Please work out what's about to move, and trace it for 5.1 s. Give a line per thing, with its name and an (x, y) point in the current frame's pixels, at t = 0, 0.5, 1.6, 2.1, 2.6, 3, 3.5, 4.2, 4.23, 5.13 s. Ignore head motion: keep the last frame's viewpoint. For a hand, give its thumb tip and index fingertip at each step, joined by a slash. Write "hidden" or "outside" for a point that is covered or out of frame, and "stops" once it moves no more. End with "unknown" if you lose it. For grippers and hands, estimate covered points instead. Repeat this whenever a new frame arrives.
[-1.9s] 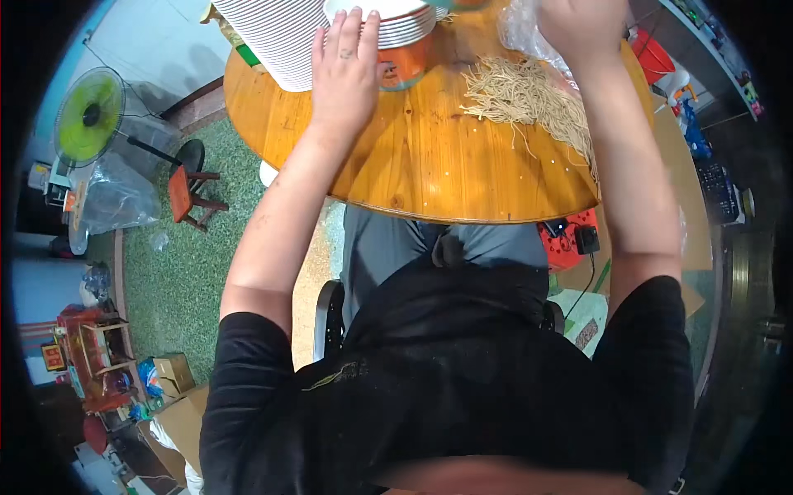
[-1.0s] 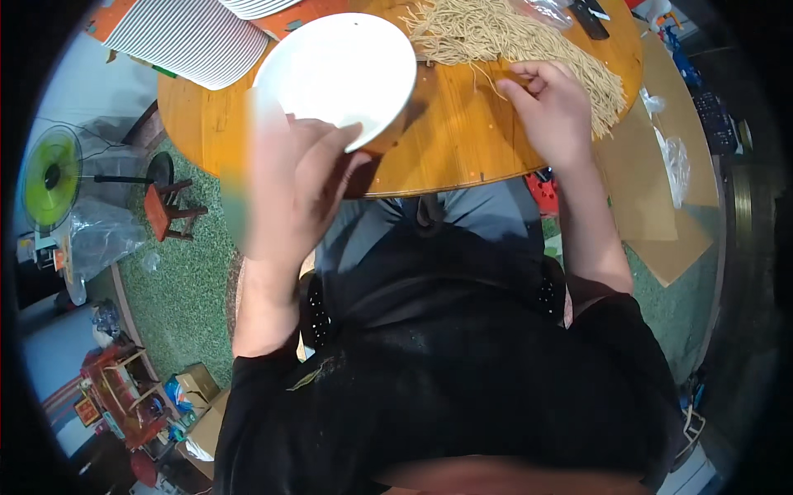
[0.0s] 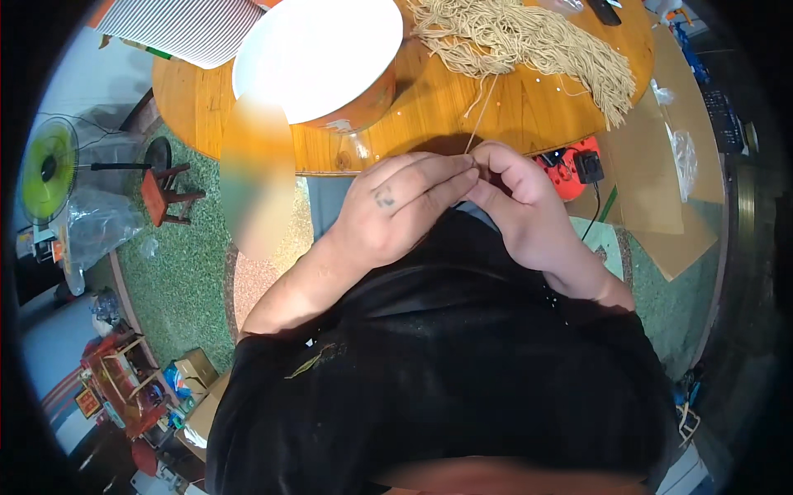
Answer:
orange paper bowl with white inside: (320, 59) (320, 59) (320, 59) (320, 59) (320, 59) (317, 63) (346, 56) stops
piece of beige twine: (478, 121) (459, 116) (424, 298) (421, 271) (471, 194) (396, 123) (404, 115) (396, 111) (396, 110) (390, 118)
left hand: (450, 195)/(470, 173) (434, 152)/(430, 150) (406, 219)/(385, 207) (425, 207)/(407, 201) (292, 130)/(295, 78) (362, 141)/(352, 117) (381, 132)/(382, 100) (370, 109)/(385, 98) (371, 111)/(384, 100) (370, 121)/(376, 116)
right hand: (466, 180)/(462, 176) (502, 109)/(492, 74) (409, 235)/(386, 172) (426, 199)/(437, 196) (458, 113)/(451, 110) (407, 131)/(417, 127) (411, 125)/(425, 121) (407, 117)/(415, 110) (407, 117)/(415, 110) (400, 124)/(412, 118)

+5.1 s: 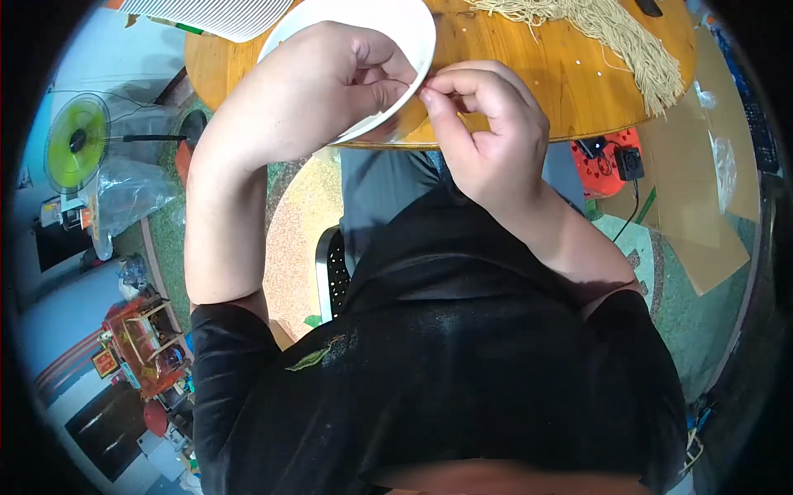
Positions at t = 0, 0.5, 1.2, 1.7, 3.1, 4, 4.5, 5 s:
orange paper bowl with white inside: (378, 22) (393, 29) (353, 24) (363, 26) (396, 26) (416, 35) (413, 44) (354, 38)
piece of beige twine: (419, 87) (404, 67) (456, 117) (448, 90) (428, 75) (421, 66) (430, 81) (432, 84)
left hand: (398, 89)/(405, 85) (389, 65)/(395, 65) (401, 80)/(403, 72) (398, 95)/(416, 69) (412, 81)/(410, 74) (410, 71)/(413, 69) (422, 95)/(419, 55) (411, 92)/(414, 79)
right hand: (430, 93)/(442, 87) (430, 95)/(436, 85) (433, 115)/(440, 103) (475, 74)/(475, 61) (437, 102)/(447, 93) (439, 84)/(437, 76) (444, 83)/(436, 93) (443, 89)/(429, 88)

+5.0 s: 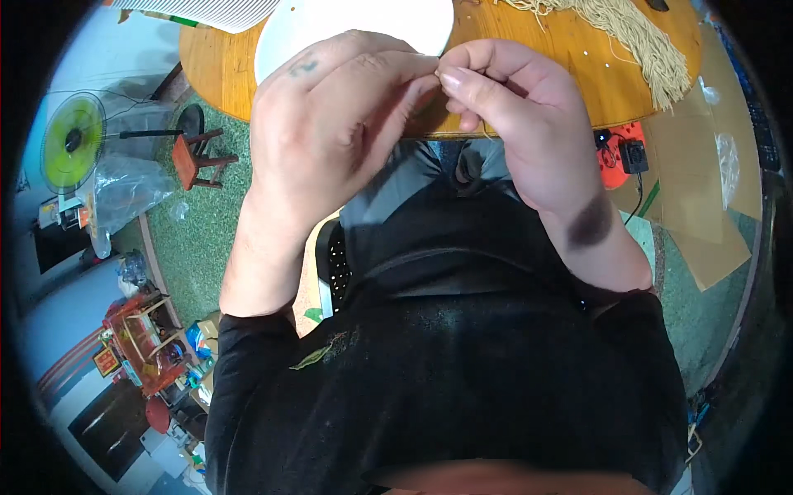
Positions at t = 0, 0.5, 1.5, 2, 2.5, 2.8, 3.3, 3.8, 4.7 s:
orange paper bowl with white inside: (356, 22) (356, 22) (371, 19) (422, 27) (420, 20) (424, 11) (411, 16) (381, 13) (396, 19)
piece of beige twine: (439, 72) (431, 60) (422, 64) (434, 50) (420, 55) (416, 49) (420, 50) (421, 63) (431, 78)
left hand: (416, 80)/(420, 66) (408, 68)/(409, 63) (396, 106)/(386, 84) (428, 59)/(419, 11) (428, 67)/(403, 33) (405, 54)/(348, 5) (386, 48)/(360, 20) (393, 80)/(365, 50) (403, 74)/(411, 58)
right hand: (451, 77)/(435, 76) (448, 72)/(455, 60) (459, 41)/(466, 19) (442, 100)/(441, 94) (430, 106)/(431, 107) (435, 85)/(424, 76) (431, 68)/(438, 58) (441, 58)/(443, 27) (436, 62)/(451, 23)

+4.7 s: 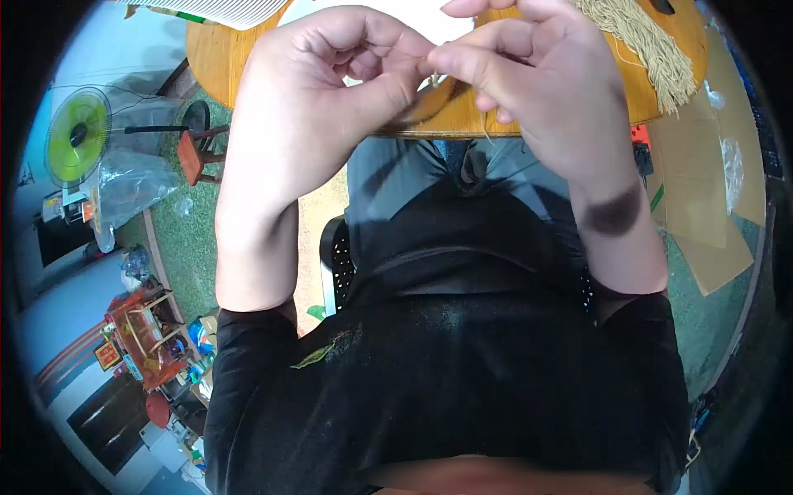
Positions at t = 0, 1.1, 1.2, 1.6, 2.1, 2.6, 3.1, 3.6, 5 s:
orange paper bowl with white inside: (403, 17) (431, 32) (433, 31) (427, 27) (432, 28) (433, 30) (415, 39) (436, 38) (432, 29)
piece of beige twine: (437, 77) (439, 54) (440, 53) (438, 55) (441, 67) (448, 61) (428, 66) (447, 65) (445, 87)
left hand: (410, 72)/(417, 56) (422, 66)/(415, 35) (425, 62)/(415, 30) (418, 65)/(410, 40) (414, 74)/(426, 57) (420, 84)/(434, 68) (430, 47)/(425, 41) (428, 68)/(439, 33) (421, 38)/(399, 44)
right hand: (442, 60)/(458, 22) (453, 73)/(494, 42) (453, 72)/(487, 39) (455, 70)/(458, 56) (438, 81)/(447, 73) (444, 77)/(464, 61) (452, 55)/(494, 14) (450, 74)/(468, 67) (468, 116)/(518, 89)

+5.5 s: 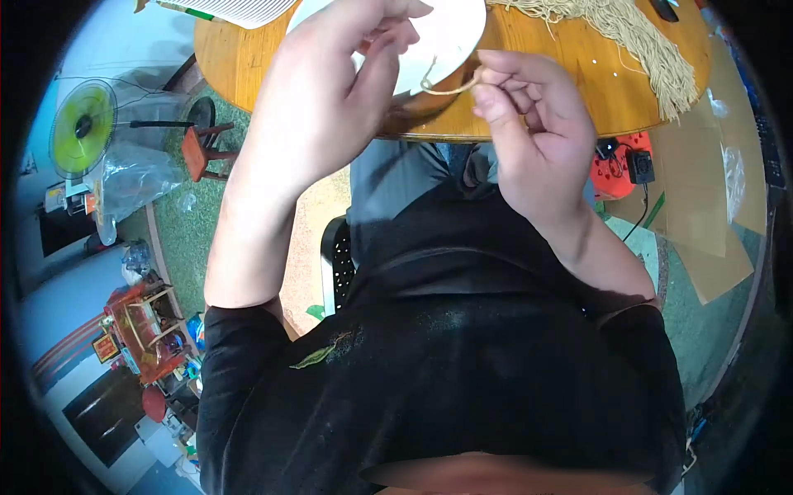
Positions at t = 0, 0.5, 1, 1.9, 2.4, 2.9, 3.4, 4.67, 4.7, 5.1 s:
orange paper bowl with white inside: (428, 35) (384, 12) (392, 11) (363, 33) (352, 31) (352, 31) (352, 31) (398, 48) (398, 48) (401, 54)
piece of beige twine: (449, 92) (446, 98) (487, 145) outside outside (441, 51) (464, 50) (450, 40) stops
left hand: (411, 40)/(429, 26) (427, 102)/(442, 69) (385, 102)/(389, 81) (344, 118)/(360, 91) (482, 131)/(468, 67) (409, 141)/(436, 110) (413, 144)/(432, 122) (412, 43)/(424, 25) stops
right hand: (466, 103)/(482, 67) (432, 164)/(435, 148) (587, 235)/(583, 238) (646, 8)/(617, 14) (590, 3)/(563, 41) (505, 110)/(544, 56) (453, 140)/(457, 129) (459, 64)/(462, 67) (459, 64)/(462, 68) (463, 69)/(469, 71)

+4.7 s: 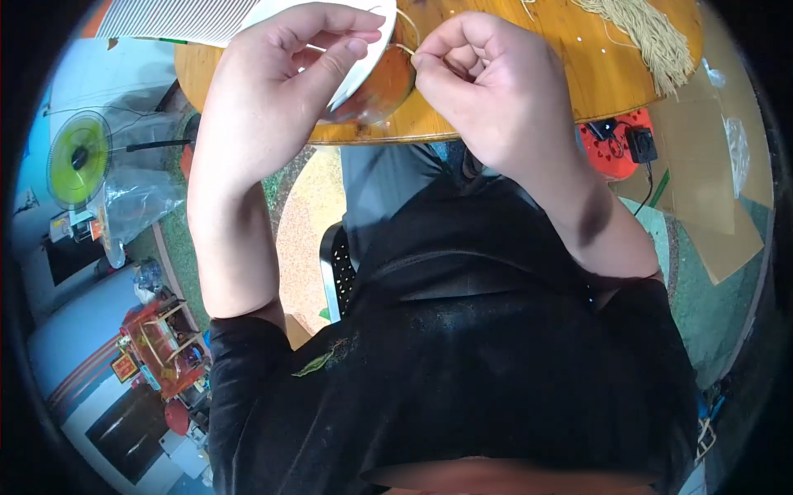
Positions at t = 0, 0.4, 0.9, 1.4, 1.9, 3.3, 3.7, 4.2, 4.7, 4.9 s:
orange paper bowl with white inside: (353, 56) (358, 61) (364, 36) (343, 19) (327, 10) (353, 33) (366, 63) (364, 62) (377, 75) (363, 73)
piece of beige twine: (409, 37) (412, 39) (411, 27) (417, 71) (426, 29) (401, 46) (397, 51) (403, 58) (408, 60) (410, 55)
left hand: (364, 48)/(378, 27) (367, 44)/(383, 31) (377, 62)/(381, 60) (376, 52)/(380, 49) (379, 58)/(382, 53) (385, 52)/(383, 38) (378, 45)/(376, 19) (386, 50)/(387, 30) (376, 38)/(386, 26) (385, 68)/(405, 35)
right hand: (422, 62)/(426, 65) (425, 67)/(434, 68) (413, 63)/(418, 62) (474, 51)/(462, 59) (453, 12)/(436, 10) (407, 52)/(410, 26) (408, 45)/(414, 30) (413, 45)/(418, 26) (418, 28)/(431, 23) (425, 23)/(437, 24)

